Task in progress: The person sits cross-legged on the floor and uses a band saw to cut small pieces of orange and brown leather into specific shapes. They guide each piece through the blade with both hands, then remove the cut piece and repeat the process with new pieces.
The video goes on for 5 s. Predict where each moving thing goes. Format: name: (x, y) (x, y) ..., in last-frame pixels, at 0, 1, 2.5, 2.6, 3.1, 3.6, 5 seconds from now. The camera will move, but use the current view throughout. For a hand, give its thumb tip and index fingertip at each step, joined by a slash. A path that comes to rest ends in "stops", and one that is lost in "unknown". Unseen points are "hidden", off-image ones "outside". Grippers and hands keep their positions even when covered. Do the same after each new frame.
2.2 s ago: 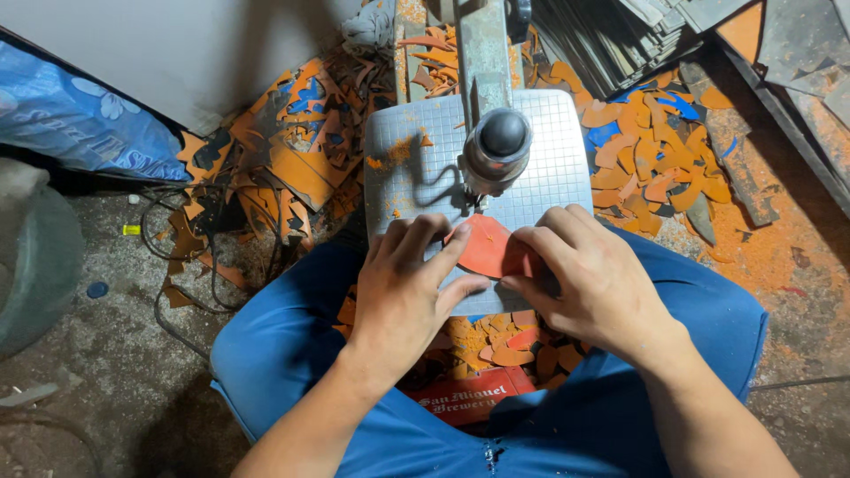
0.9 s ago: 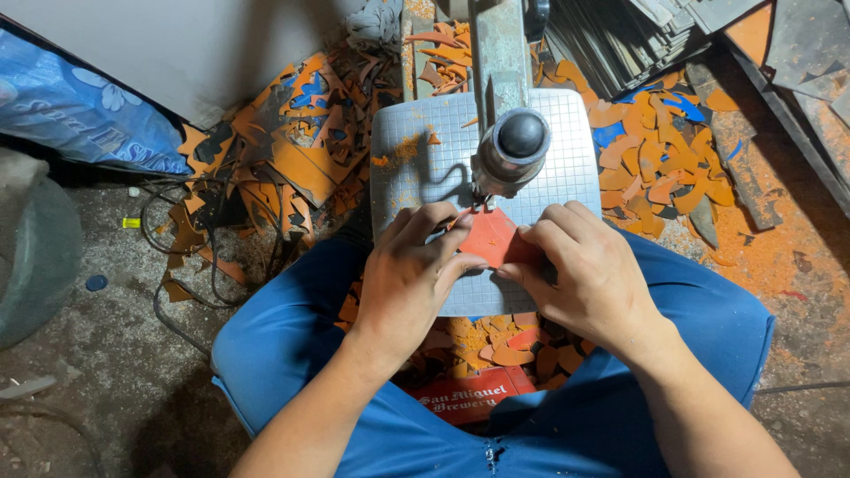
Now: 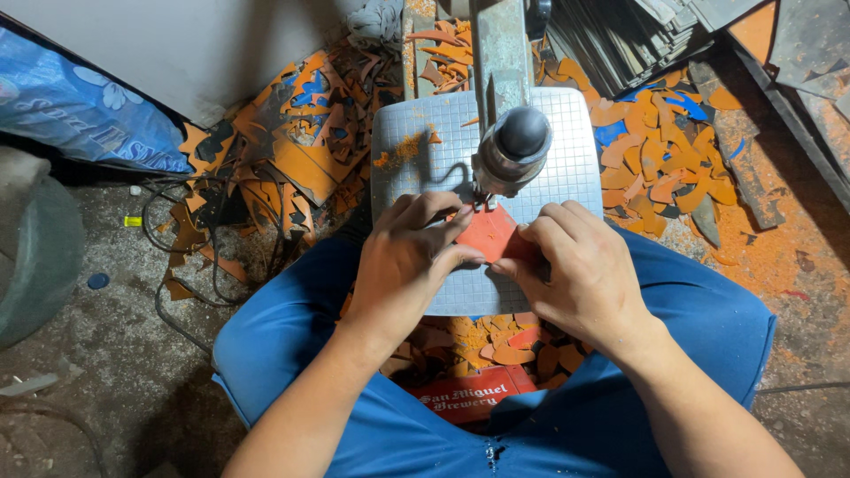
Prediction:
red leather piece: (490, 235) (486, 230) (484, 219) (483, 219) (481, 215) (480, 211) (473, 203)
left hand: (475, 263)/(475, 239) (473, 248)/(469, 198) (463, 233)/(465, 189) (464, 231)/(463, 189) (460, 220)/(466, 176) (460, 214)/(466, 170) (471, 253)/(461, 180)
right hand: (501, 264)/(529, 247) (488, 260)/(518, 243) (478, 244)/(512, 238) (476, 244)/(512, 238) (471, 239)/(510, 236) (468, 234)/(505, 227) (490, 245)/(507, 190)

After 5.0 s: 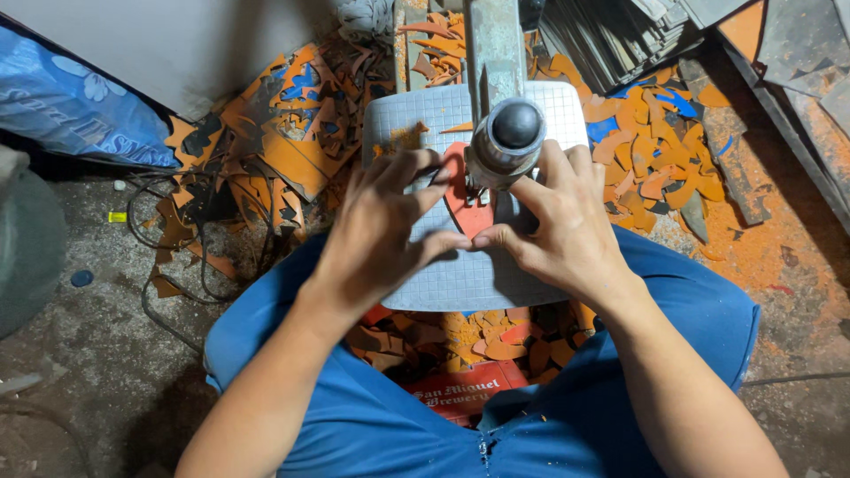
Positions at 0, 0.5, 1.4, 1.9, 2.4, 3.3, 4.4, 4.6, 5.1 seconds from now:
red leather piece: (465, 199) (468, 195) (467, 188) (467, 182) (465, 179) (463, 172) (464, 166) (464, 163) (457, 146)
left hand: (462, 249)/(452, 176) (474, 254)/(451, 174) (476, 239)/(454, 171) (470, 239)/(456, 170) (469, 232)/(455, 161) (462, 225)/(459, 159) (454, 212)/(468, 159) (450, 208)/(465, 158) (405, 156)/(423, 117)
right hand: (482, 242)/(498, 187) (483, 239)/(499, 191) (527, 201)/(505, 190) (531, 201)/(515, 194) (532, 205)/(518, 197) (526, 212)/(528, 209) (526, 212)/(532, 213) (525, 213)/(536, 215) (528, 197)/(546, 149)

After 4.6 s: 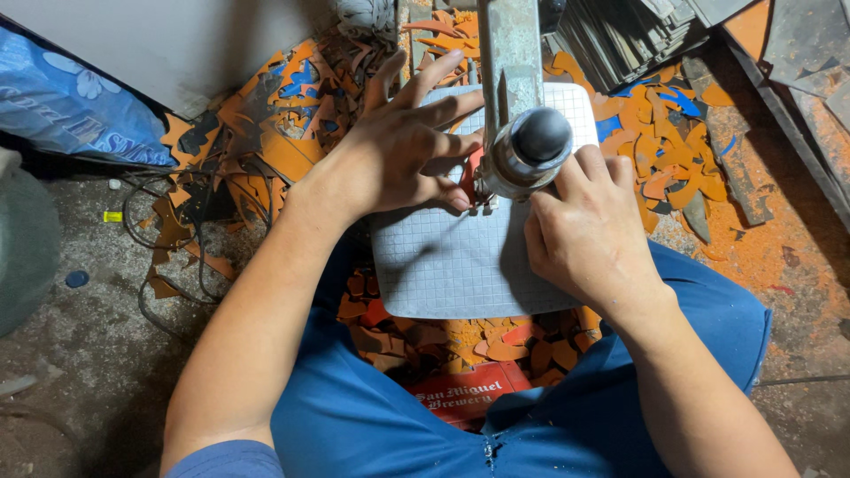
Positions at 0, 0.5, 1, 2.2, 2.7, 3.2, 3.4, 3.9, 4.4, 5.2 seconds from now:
red leather piece: (473, 163) (467, 146) (654, 96) (627, 152) stops
black and orange leather piece: hidden hidden hidden hidden (485, 291) (501, 267) (510, 275) (492, 263) (499, 248) (500, 241)
left hand: (458, 209)/(473, 157) (413, 155)/(433, 116) (413, 447)/(450, 400) (549, 396)/(537, 379) (486, 265)/(457, 253) (505, 307)/(477, 250) (505, 313)/(498, 266) (488, 280)/(461, 233) (490, 276)/(474, 234) (491, 263)/(477, 225)
right hand: (535, 215)/(546, 217) (539, 199)/(558, 150) (688, 148)/(715, 97) (663, 155)/(655, 143) (522, 284)/(520, 272) (538, 275)/(541, 275) (540, 311)/(528, 302) (528, 284)/(530, 246) (526, 284)/(529, 249) (522, 275)/(534, 244)

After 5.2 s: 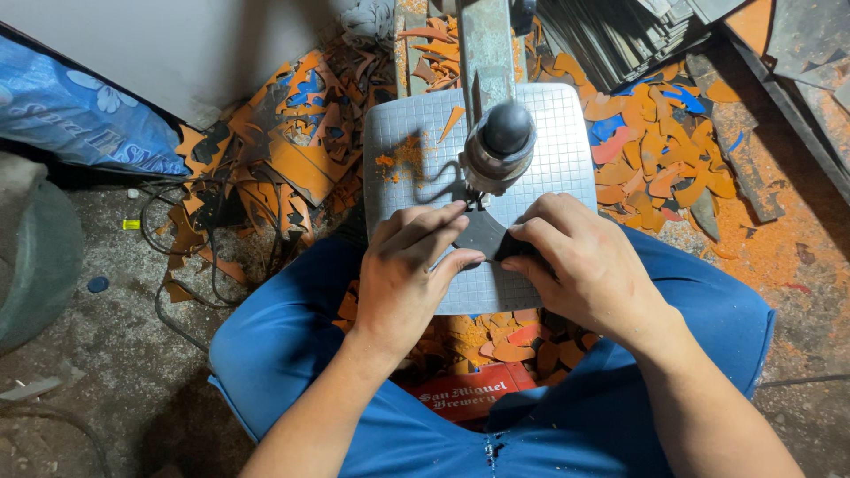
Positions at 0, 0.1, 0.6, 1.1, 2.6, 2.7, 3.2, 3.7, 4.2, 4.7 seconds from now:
black and orange leather piece: (486, 236) (485, 236) (487, 234) (488, 233) (479, 224) stops
left hand: (479, 259)/(462, 221) (479, 258)/(462, 220) (479, 253)/(463, 223) (477, 254)/(466, 224) (465, 240)/(458, 197) (464, 238)/(457, 197) (462, 231)/(453, 194) (461, 227)/(452, 189) (459, 226)/(438, 196) (456, 215)/(442, 182)
right hand: (510, 270)/(519, 238) (510, 269)/(519, 237) (510, 266)/(524, 238) (507, 263)/(526, 241) (483, 255)/(513, 242) (483, 254)/(513, 241) (480, 253)/(510, 237) (478, 248)/(507, 232) (478, 240)/(542, 186) (473, 237)/(514, 216)

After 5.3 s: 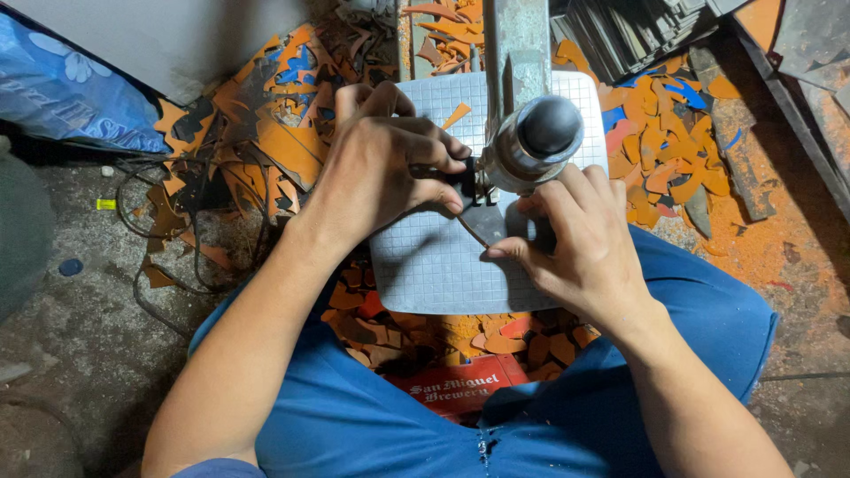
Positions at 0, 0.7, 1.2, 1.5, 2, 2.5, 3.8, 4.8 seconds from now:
black and orange leather piece: (485, 219) (484, 214) (481, 212) (480, 209) (479, 208) (480, 204) (482, 198) (476, 188)
left hand: (466, 207)/(458, 167) (464, 197)/(461, 162) (459, 198)/(451, 164) (462, 191)/(460, 154) (467, 186)/(461, 152) (463, 181)/(466, 145) (491, 230)/(476, 171) (482, 229)/(471, 163)
right hand: (490, 254)/(524, 210) (484, 248)/(522, 172) (481, 254)/(507, 188) (479, 251)/(510, 191) (477, 247)/(511, 193) (477, 244)/(510, 194) (544, 218)/(543, 213) (554, 215)/(542, 207)

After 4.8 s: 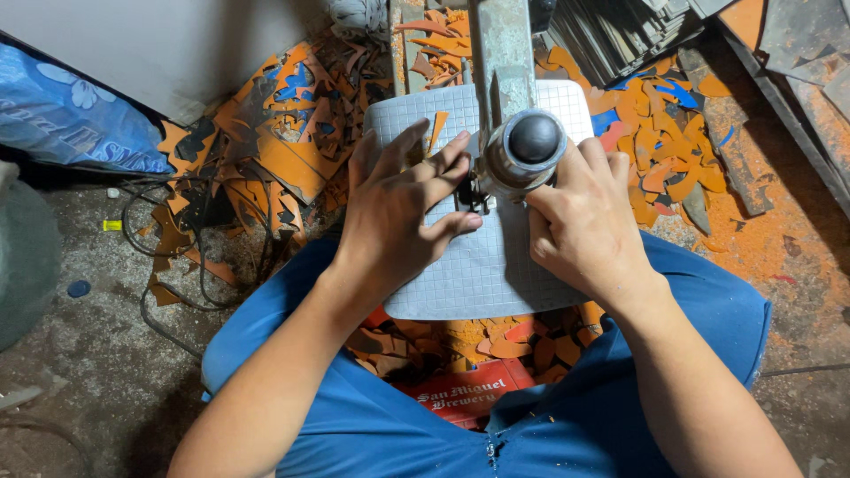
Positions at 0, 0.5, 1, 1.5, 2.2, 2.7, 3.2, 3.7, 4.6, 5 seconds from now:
black and orange leather piece: (467, 191) (469, 188) (469, 185) hidden hidden hidden hidden (657, 128) stops
orange leather piece: hidden hidden hidden hidden hidden hidden hidden hidden (503, 255) (521, 282)
left hand: (475, 230)/(461, 167) (477, 226)/(463, 167) (472, 223)/(465, 165) (413, 198)/(415, 116) (485, 404)/(469, 388) (476, 363)/(466, 351) (477, 355)/(471, 343) (519, 391)/(519, 376) (488, 300)/(498, 279) (520, 330)/(499, 265)
right hand: (543, 214)/(531, 206) (542, 213)/(542, 213) (543, 211)/(534, 205) (555, 182)/(554, 137) (606, 174)/(595, 172) (588, 185)/(589, 177) (583, 183)/(585, 175) (586, 179)/(585, 171) (532, 292)/(533, 224) (534, 283)/(544, 251)

